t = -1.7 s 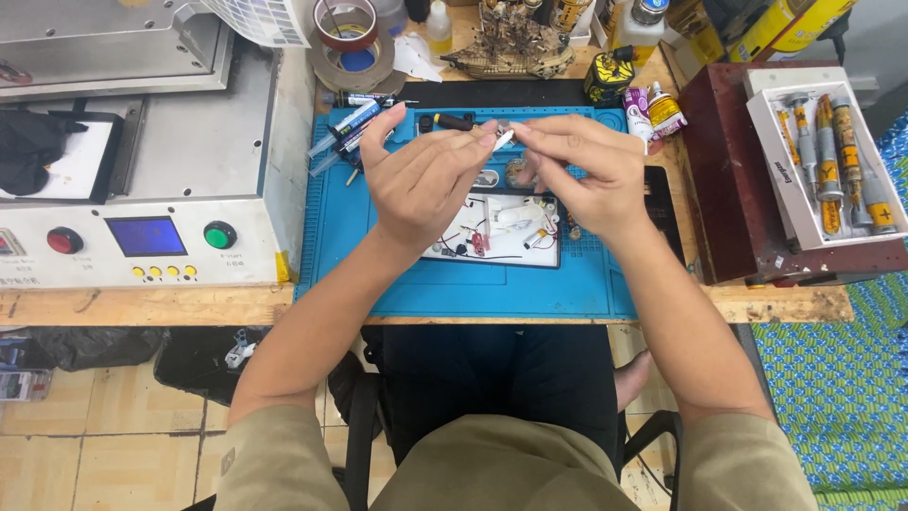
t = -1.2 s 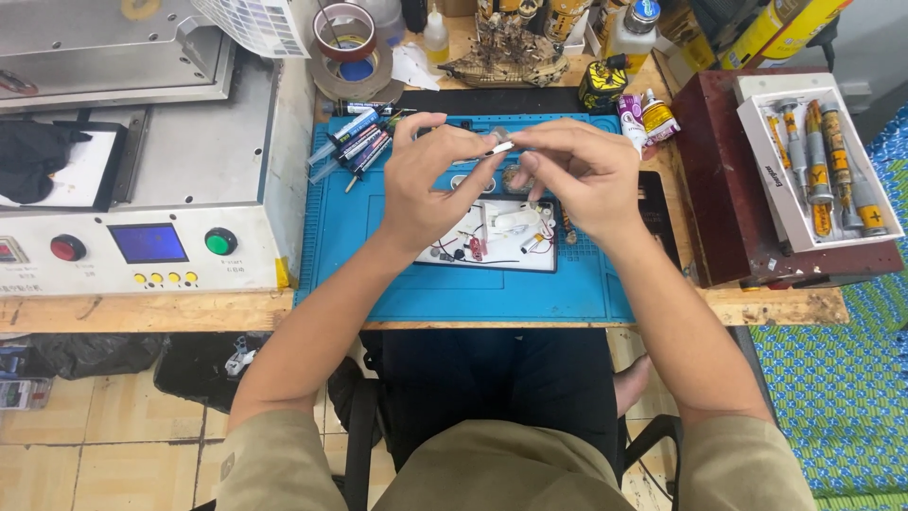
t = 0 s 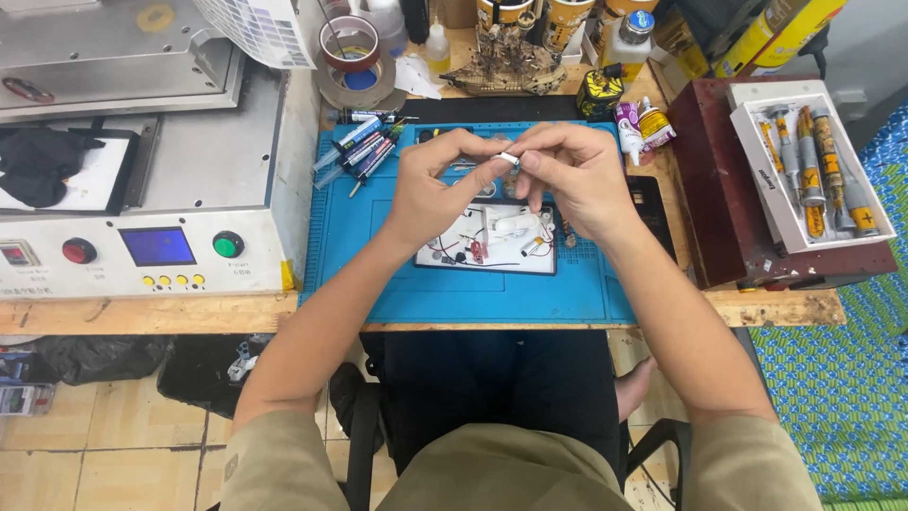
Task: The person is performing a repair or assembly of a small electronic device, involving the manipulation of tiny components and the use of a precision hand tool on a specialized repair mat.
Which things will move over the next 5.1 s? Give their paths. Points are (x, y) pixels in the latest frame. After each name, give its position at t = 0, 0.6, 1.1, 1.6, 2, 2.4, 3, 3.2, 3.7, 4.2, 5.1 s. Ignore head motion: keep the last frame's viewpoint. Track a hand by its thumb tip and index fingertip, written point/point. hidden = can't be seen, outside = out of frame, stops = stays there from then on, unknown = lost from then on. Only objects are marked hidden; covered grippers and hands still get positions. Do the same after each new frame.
small white earbud: (508, 158) (450, 148) hidden hidden hidden hidden hidden hidden hidden hidden (464, 142)
left hand: (508, 163)/(509, 146) (455, 150)/(451, 144) (440, 224)/(432, 220) (431, 215)/(426, 215) (438, 230)/(431, 225) (456, 247)/(453, 229) (463, 240)/(467, 236) (467, 243)/(470, 233) (473, 221)/(476, 212) (479, 208)/(486, 181) (476, 144)/(472, 123)
right hand: (523, 156)/(514, 148) (600, 84)/(588, 79) (490, 234)/(493, 226) (460, 235)/(467, 220) (477, 203)/(483, 205) (556, 261)/(558, 243) (550, 224)/(542, 213) (534, 153)/(532, 143) (500, 116)/(490, 107) (506, 117)/(504, 104) (495, 135)/(495, 132)

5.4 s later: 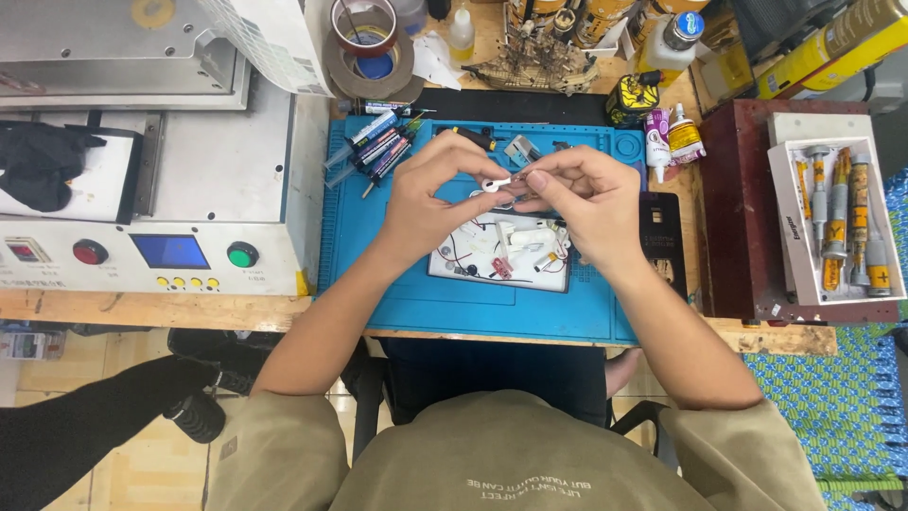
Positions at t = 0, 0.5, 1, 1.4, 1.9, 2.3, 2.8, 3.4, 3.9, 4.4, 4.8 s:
small white earbud: (495, 185) (497, 184) (509, 182) (509, 184) (504, 188) (516, 199) (513, 198) (519, 193) (519, 190) (489, 164) (475, 225)
left hand: (508, 190)/(507, 173) (510, 189)/(509, 175) (507, 188)/(508, 175) (506, 194)/(505, 181) (502, 196)/(499, 180) (517, 206)/(518, 185) (513, 206)/(512, 186) (511, 195)/(510, 190) (507, 188)/(511, 192) (487, 175)/(499, 158) (479, 234)/(484, 233)
right hand: (529, 174)/(526, 169) (522, 181)/(521, 175) (525, 185)/(519, 174) (530, 190)/(525, 175) (527, 201)/(519, 182) (542, 192)/(537, 182) (533, 192)/(528, 190) (529, 195)/(523, 190) (530, 193)/(521, 186) (580, 150)/(572, 132) (678, 500)/(648, 485)

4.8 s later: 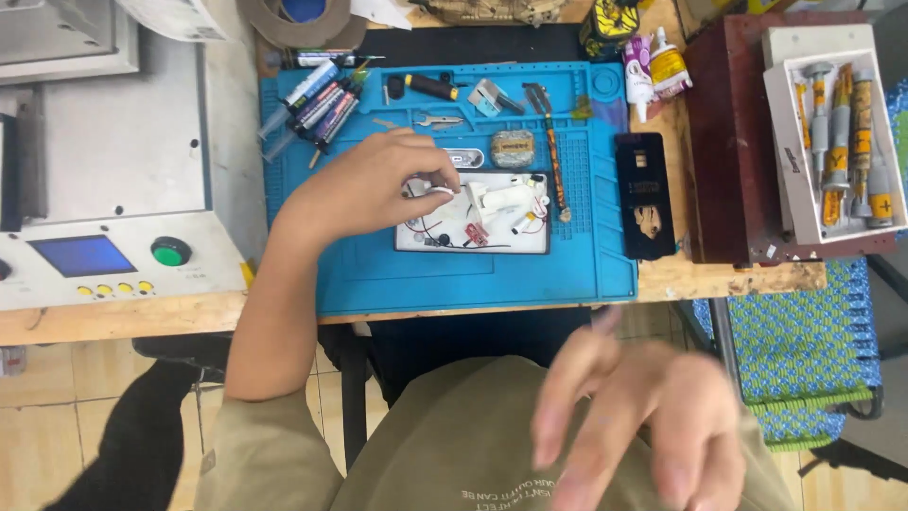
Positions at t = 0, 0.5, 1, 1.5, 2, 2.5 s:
small white earbud: (441, 190) (443, 212) hidden hidden hidden hidden
left hand: (447, 200)/(453, 198) (446, 217)/(455, 218) (460, 158)/(444, 162) (444, 111)/(436, 75) (469, 176)/(485, 139) (500, 95)/(485, 153)
right hand: outside/(670, 503) (611, 365)/(580, 351) (610, 242)/(608, 244) (655, 101)/(695, 53) (466, 142)/(463, 100) (491, 100)/(479, 73)

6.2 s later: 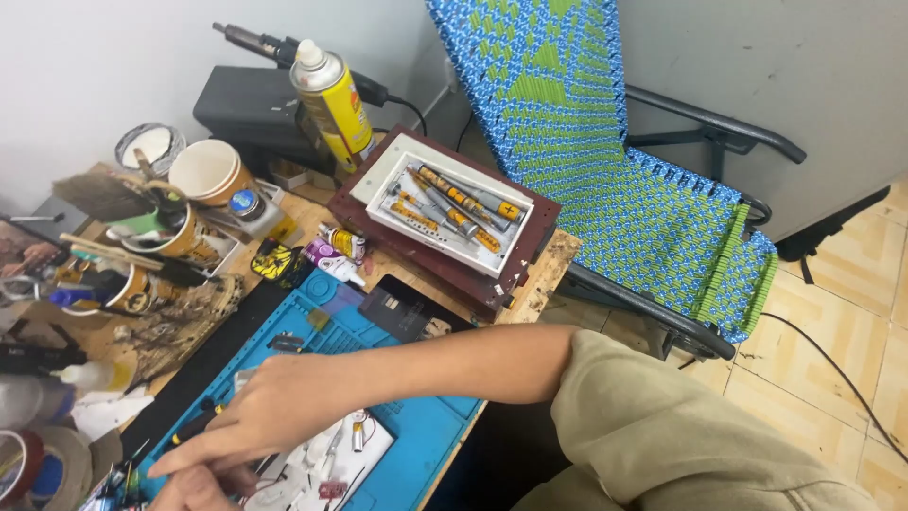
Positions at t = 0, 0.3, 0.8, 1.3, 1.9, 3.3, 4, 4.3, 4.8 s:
left hand: (190, 454)/(256, 471) (205, 451)/(249, 473) (210, 460)/(237, 486) (219, 447)/(245, 472) (214, 448)/(243, 483) unknown
right hand: (225, 443)/(163, 465) (224, 457)/(168, 466) (224, 464)/(165, 469) (222, 463)/(156, 471) (223, 461)/(159, 466) (235, 451)/(198, 440) (250, 446)/(241, 443) (237, 479)/(214, 476) (218, 462)/(155, 465)

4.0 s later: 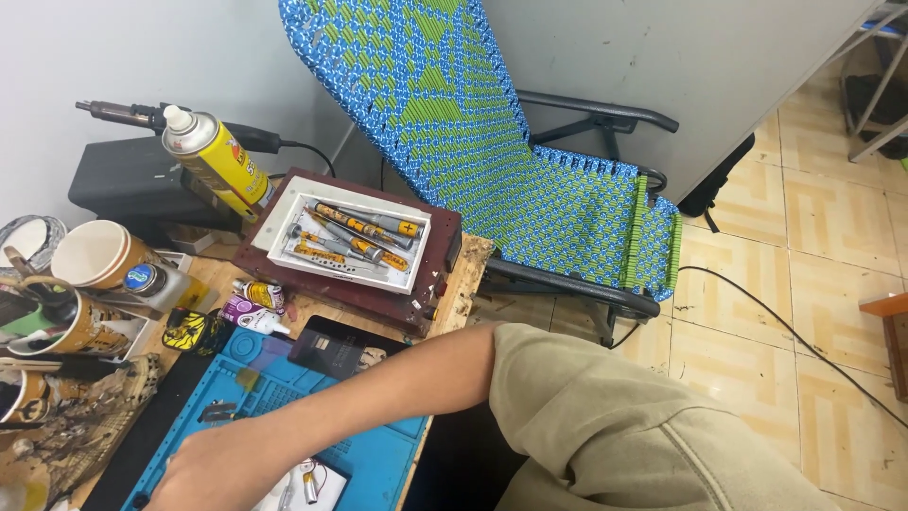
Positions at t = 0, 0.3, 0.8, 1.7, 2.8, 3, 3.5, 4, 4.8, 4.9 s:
white oval earbud charging case shell: hidden hidden (228, 509) (228, 509) (156, 483) (143, 490) (146, 485) (153, 480) (166, 476) (168, 477)

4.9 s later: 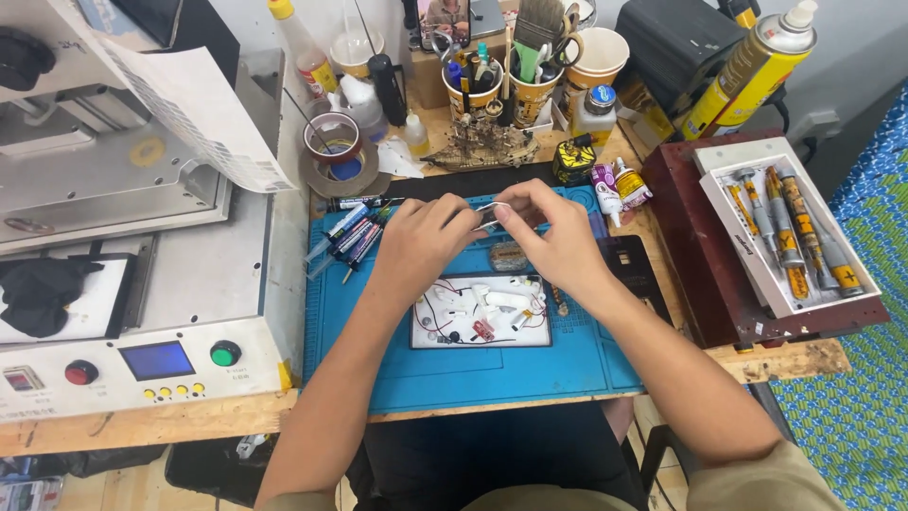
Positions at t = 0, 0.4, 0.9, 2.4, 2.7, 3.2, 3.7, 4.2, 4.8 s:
white oval earbud charging case shell: (485, 214) (488, 211) (494, 217) (499, 224) (494, 222) (493, 243) (507, 270) stops
precision knife with orange patterned handle: (558, 298) (558, 298) (558, 298) (544, 247) (607, 289) (669, 293) (648, 303) (614, 304) (616, 288)
left hand: (476, 227)/(478, 219) (479, 220)/(480, 210) (481, 235)/(486, 226) (489, 229)/(500, 207) (490, 233)/(497, 198) (513, 256)/(510, 213) (522, 266)/(528, 237) stops
right hand: (497, 210)/(497, 201) (500, 209)/(503, 198) (504, 214)/(505, 209) (544, 256)/(549, 235) (610, 266)/(638, 204) (635, 286)/(617, 267) (588, 282)/(580, 272) (553, 273)/(550, 266) (551, 264)/(543, 256)

